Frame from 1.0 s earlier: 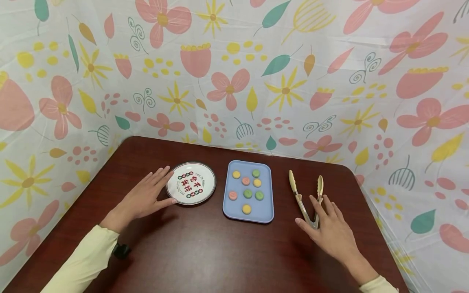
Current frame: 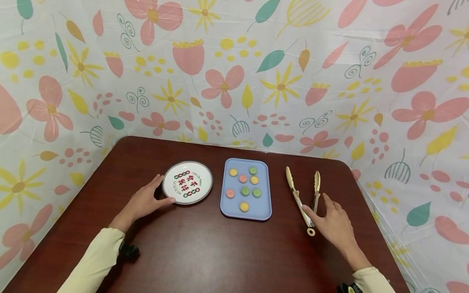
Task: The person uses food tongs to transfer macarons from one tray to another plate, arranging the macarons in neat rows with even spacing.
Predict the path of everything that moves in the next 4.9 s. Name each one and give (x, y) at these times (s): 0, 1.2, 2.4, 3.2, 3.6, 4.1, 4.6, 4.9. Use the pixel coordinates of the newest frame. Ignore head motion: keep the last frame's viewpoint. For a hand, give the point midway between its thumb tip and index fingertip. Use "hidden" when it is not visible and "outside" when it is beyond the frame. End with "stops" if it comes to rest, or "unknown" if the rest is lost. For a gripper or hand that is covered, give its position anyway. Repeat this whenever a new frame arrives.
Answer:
cream-tipped metal tongs: (306, 196) (306, 196) (308, 196) (312, 192) (318, 184) (320, 187) (313, 193) (307, 197)

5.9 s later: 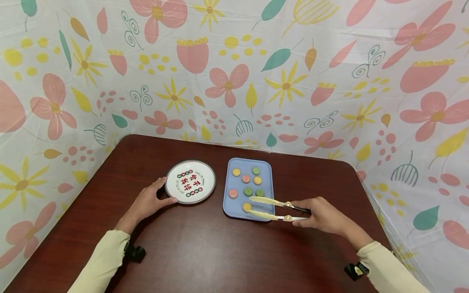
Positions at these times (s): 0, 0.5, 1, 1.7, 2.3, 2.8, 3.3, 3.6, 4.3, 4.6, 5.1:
cream-tipped metal tongs: (289, 212) (286, 212) (285, 213) (284, 202) (260, 176) (238, 168) (225, 166) (219, 166) (211, 169) (210, 171) (228, 163)
yellow macaron: (247, 207) (247, 207) (247, 207) (245, 195) (223, 170) (205, 163) (193, 163) (188, 163) (183, 169) stops
right hand: (298, 214) (294, 214) (294, 216) (292, 205) (270, 179) (249, 171) (235, 169) (228, 169) (222, 172) (222, 172) (238, 165)

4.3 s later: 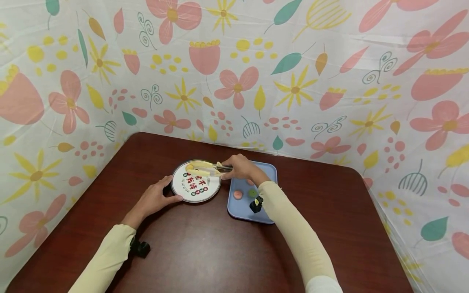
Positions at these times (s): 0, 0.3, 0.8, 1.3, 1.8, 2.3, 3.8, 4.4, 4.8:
cream-tipped metal tongs: (217, 169) (216, 171) (234, 164) (259, 171) (272, 187) (273, 200) (271, 205) (273, 203) (276, 195)
pink macaron: (238, 195) (238, 195) (238, 195) (238, 195) (238, 195) (238, 195) (238, 195) (239, 191) (240, 184)
right hand: (228, 172) (228, 173) (244, 166) (267, 174) (280, 190) (283, 204) (279, 208) (282, 205) (284, 198)

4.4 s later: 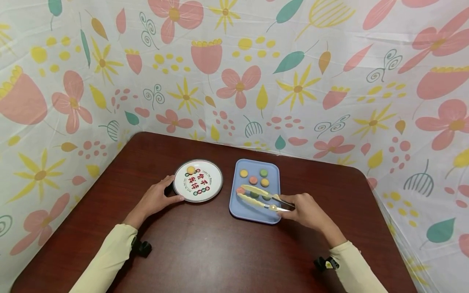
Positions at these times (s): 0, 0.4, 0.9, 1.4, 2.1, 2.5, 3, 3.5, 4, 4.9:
cream-tipped metal tongs: (276, 203) (279, 195) (269, 180) (253, 171) (238, 169) (232, 170) (231, 172) (241, 168) (266, 166) (298, 193)
pink macaron: (241, 190) (242, 183) (234, 172) (219, 166) (207, 164) (203, 167) (202, 170) stops
right hand: (285, 205) (287, 198) (280, 183) (262, 175) (247, 171) (243, 173) (241, 174) (251, 170) (274, 168) (307, 195)

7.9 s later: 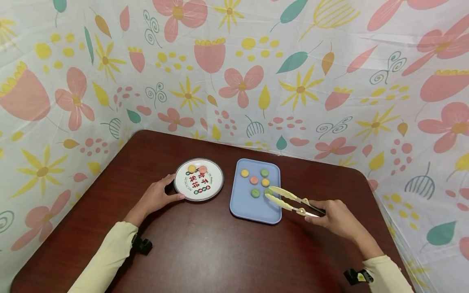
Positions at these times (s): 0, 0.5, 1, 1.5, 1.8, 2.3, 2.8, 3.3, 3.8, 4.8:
cream-tipped metal tongs: (303, 207) (299, 191) (282, 181) (257, 170) (244, 170) (227, 174) (219, 178) (217, 179) (230, 173) (289, 185)
green macaron: (268, 192) (263, 177) (246, 169) (222, 160) (210, 164) (195, 170) (188, 175) stops
right hand: (313, 210) (309, 196) (291, 184) (266, 174) (253, 174) (236, 178) (228, 182) (227, 182) (240, 176) (297, 188)

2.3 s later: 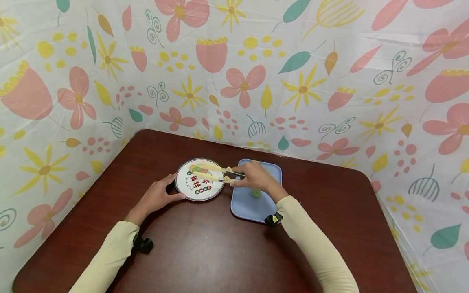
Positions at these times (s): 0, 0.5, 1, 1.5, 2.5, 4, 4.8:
cream-tipped metal tongs: (228, 174) (220, 178) (218, 179) (231, 173) (290, 186) (289, 208) (290, 209)
green macaron: (196, 169) (190, 175) stops
right hand: (238, 178) (229, 182) (228, 182) (241, 176) (299, 189) (299, 212) (299, 212)

